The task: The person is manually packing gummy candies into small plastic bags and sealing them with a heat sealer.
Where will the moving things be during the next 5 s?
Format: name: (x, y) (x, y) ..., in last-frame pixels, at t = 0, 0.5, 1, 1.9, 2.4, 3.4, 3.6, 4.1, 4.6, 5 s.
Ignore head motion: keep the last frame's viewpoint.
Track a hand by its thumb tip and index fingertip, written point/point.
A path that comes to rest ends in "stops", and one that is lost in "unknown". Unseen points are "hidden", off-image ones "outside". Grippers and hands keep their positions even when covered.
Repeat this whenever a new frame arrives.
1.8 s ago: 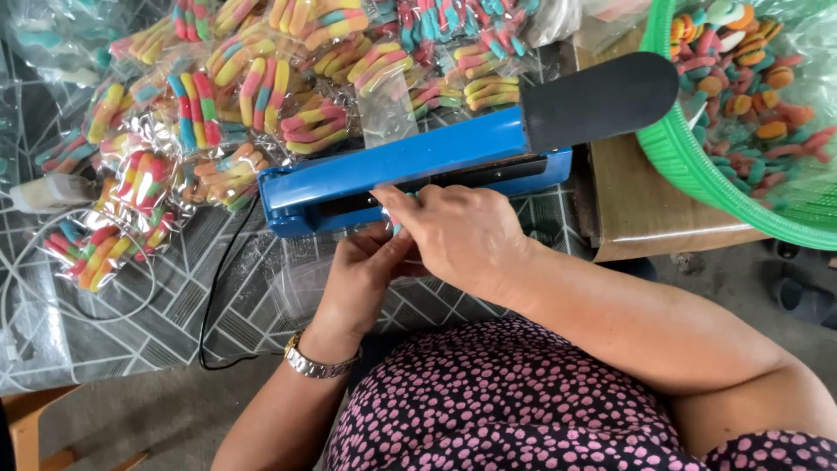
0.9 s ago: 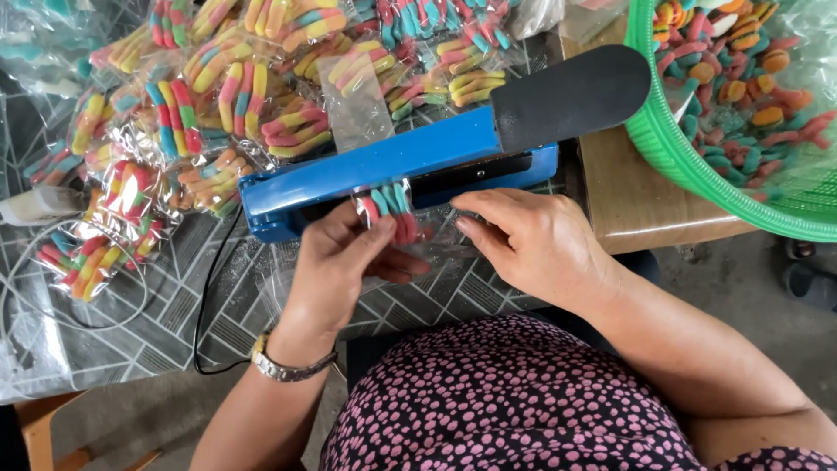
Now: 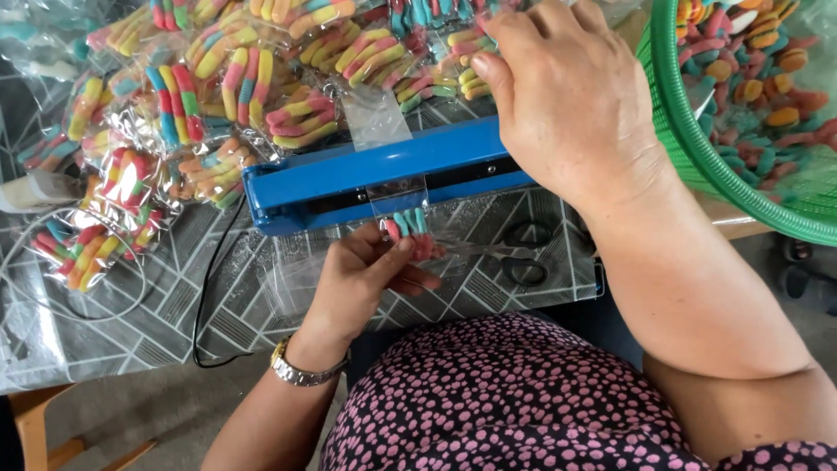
blue heat sealer arm with black handle: (438, 148) (429, 154) (422, 161) (417, 168) (416, 166) (420, 162) (425, 159) (455, 139) stops
clear plastic sleeve with pink and blue gummies: (396, 195) (399, 194) (399, 194) (399, 192) (398, 190) (399, 195) (400, 197) (397, 196) (398, 203) (387, 222)
left hand: (409, 244)/(424, 249) (409, 243)/(423, 251) (406, 236)/(414, 244) (401, 228)/(422, 251) (400, 225)/(425, 246) (396, 226)/(419, 234) (396, 226)/(412, 234) (400, 230)/(414, 204) (403, 229)/(416, 205) (400, 228)/(404, 219)
right hand: (486, 63)/(501, 31) (486, 83)/(488, 70) (470, 93)/(461, 75) (469, 99)/(460, 82) (470, 98)/(462, 87) (471, 94)/(474, 92) (474, 90)/(476, 91) (505, 200)/(499, 207) (450, 218)/(412, 170) (409, 218)/(376, 190)

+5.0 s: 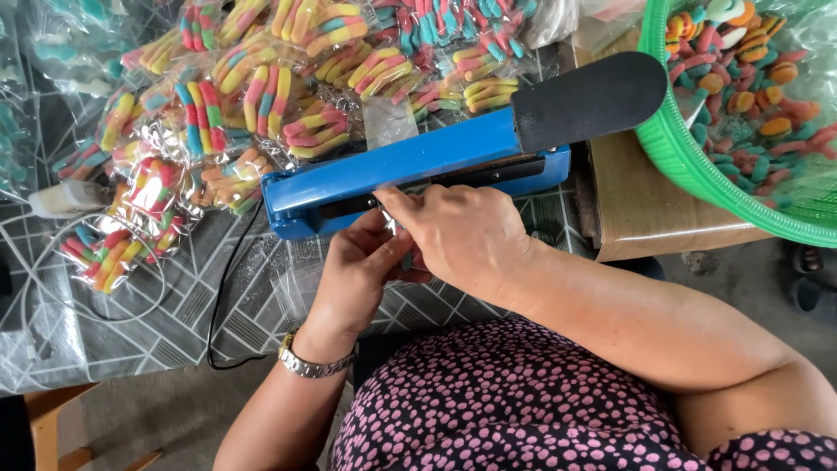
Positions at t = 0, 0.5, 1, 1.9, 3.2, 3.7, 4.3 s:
clear plastic sleeve with pink and blue gummies: (395, 225) (409, 200) (440, 222) (474, 261) (467, 252) stops
left hand: (408, 230)/(411, 223) (408, 212)/(418, 185) (444, 264)/(430, 187) (472, 273)/(474, 261) (460, 236)/(468, 229) stops
right hand: (416, 221)/(385, 195) (479, 211)/(461, 206) (465, 218)/(450, 207) (493, 247)/(500, 242) (738, 36)/outside (756, 28)/(751, 31) (780, 109)/(772, 101)

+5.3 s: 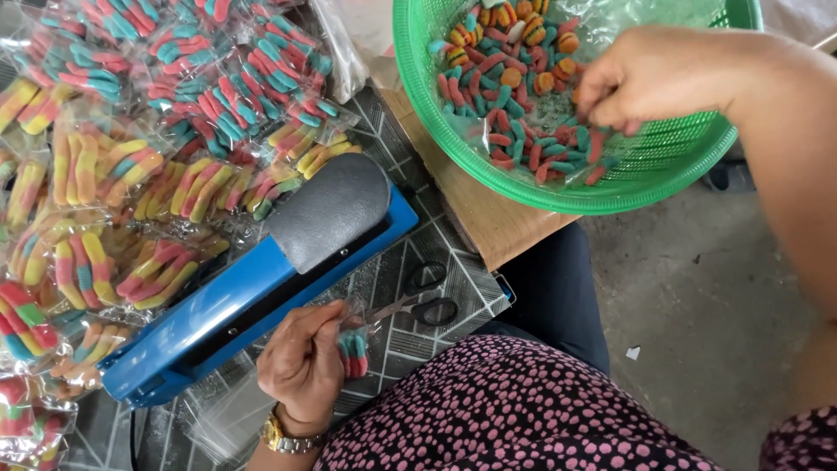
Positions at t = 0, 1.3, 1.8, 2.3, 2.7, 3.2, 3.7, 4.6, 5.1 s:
right hand: (594, 118)/(585, 122) (509, 72)/(502, 63) (500, 89)/(505, 71) (528, 65)/(517, 43) (555, 87)/(525, 46) (573, 85)/(554, 92) (578, 92)/(575, 82) (570, 129)/(564, 109) (560, 89)/(552, 85)

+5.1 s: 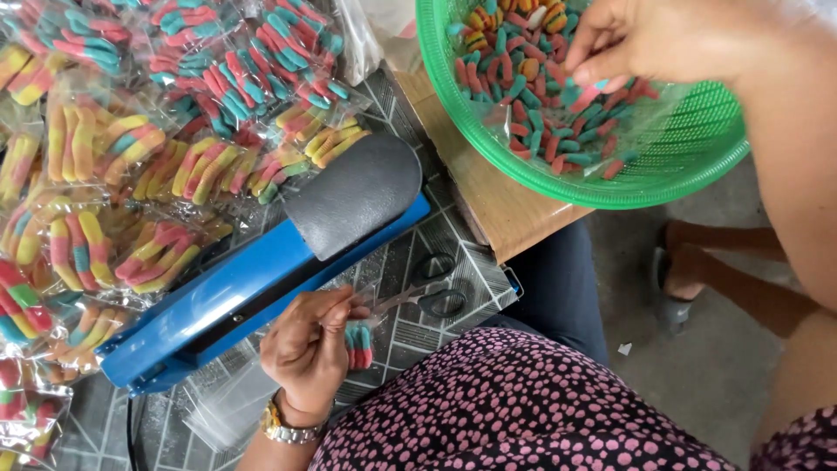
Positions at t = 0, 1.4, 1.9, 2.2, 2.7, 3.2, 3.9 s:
clear plastic sleeve with pink and blue gummies: (360, 324) (362, 327) (358, 335) (359, 338) (360, 341) (339, 368) (325, 289)
bunch of pink and blue gummy worms: (583, 92) hidden (537, 45) (555, 67) (577, 140) (410, 331) (405, 302)
left hand: (344, 306)/(347, 297) (349, 304)/(355, 294) (347, 314)/(354, 303) (354, 311)/(357, 300) (354, 305)/(350, 287) (404, 345)/(394, 315) (380, 310)/(374, 309)
right hand: (580, 79)/(571, 75) (504, 51)/(508, 34) (547, 55)/(527, 42) (564, 74)/(546, 53) (578, 165)/(570, 135) (424, 343)/(402, 321) (415, 321)/(404, 304)

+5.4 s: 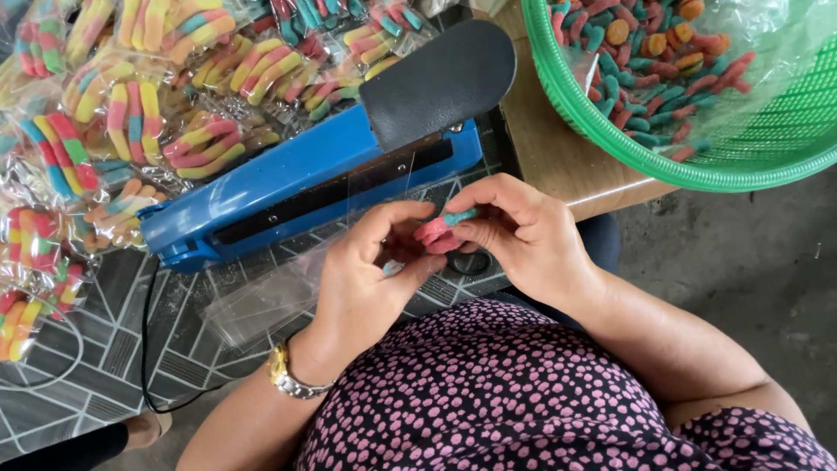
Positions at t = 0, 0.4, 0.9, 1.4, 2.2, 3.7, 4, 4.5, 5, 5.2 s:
clear plastic sleeve with pink and blue gummies: (388, 203) (383, 201) (381, 205) (385, 219) (432, 238) (438, 241) (441, 235) (427, 244) stops
bunch of pink and blue gummy worms: (443, 230) (440, 239) (441, 244) (448, 252) (506, 225) (461, 216) (462, 199) (439, 227) stops
left hand: (444, 262)/(430, 213) (452, 272)/(445, 218) (458, 275)/(446, 231) (426, 258)/(417, 235) (410, 224)/(417, 227) (419, 240)/(434, 213) (421, 240)/(435, 220) (446, 258)/(445, 227) (452, 251)/(434, 181) (451, 242)/(426, 164)
right hand: (453, 227)/(451, 210) (449, 236)/(439, 221) (453, 246)/(443, 227) (454, 253)/(450, 232) (509, 229)/(520, 193) (470, 222)/(461, 196) (463, 212)/(461, 175) (455, 231)/(431, 200) (458, 220)/(444, 205) (454, 226)/(441, 203)

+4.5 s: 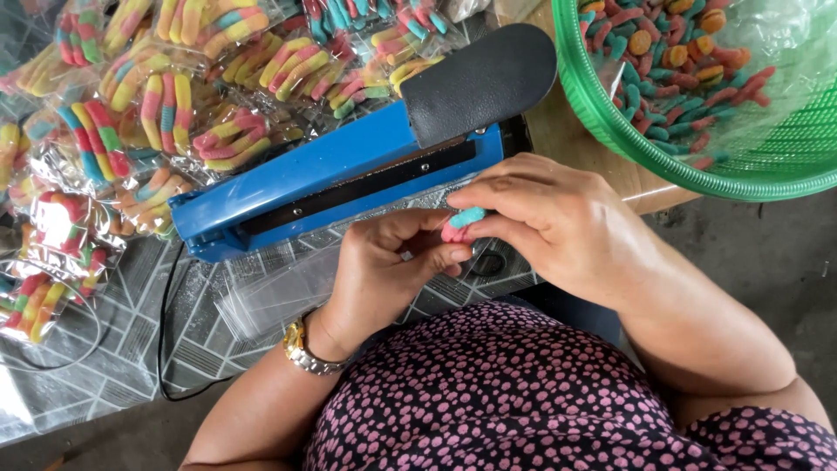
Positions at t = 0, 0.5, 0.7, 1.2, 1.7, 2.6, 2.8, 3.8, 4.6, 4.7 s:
clear plastic sleeve with pink and blue gummies: (447, 241) (452, 239) (452, 236) (445, 240) (431, 246) (460, 250) (437, 261) (366, 233) (366, 220) (365, 220)
bunch of pink and blue gummy worms: (462, 224) (461, 226) (463, 219) (453, 226) (453, 235) (454, 252) (438, 261) (370, 237) (364, 213) (363, 214)
left hand: (466, 255)/(465, 225) (472, 248)/(458, 178) (472, 239)/(450, 162) (470, 237)/(442, 155) (464, 249)/(421, 177) (457, 269)/(451, 224) (460, 283)/(455, 240) (375, 239)/(390, 233) (384, 229)/(370, 255) (381, 231)/(366, 258)
right hand: (477, 228)/(455, 197) (481, 216)/(468, 201) (477, 223)/(466, 199) (460, 242)/(463, 211) (458, 235)/(448, 235) (476, 252)/(497, 275) (467, 246)/(473, 271) (371, 205)/(369, 214) (356, 262)/(350, 177) (354, 251)/(353, 174)

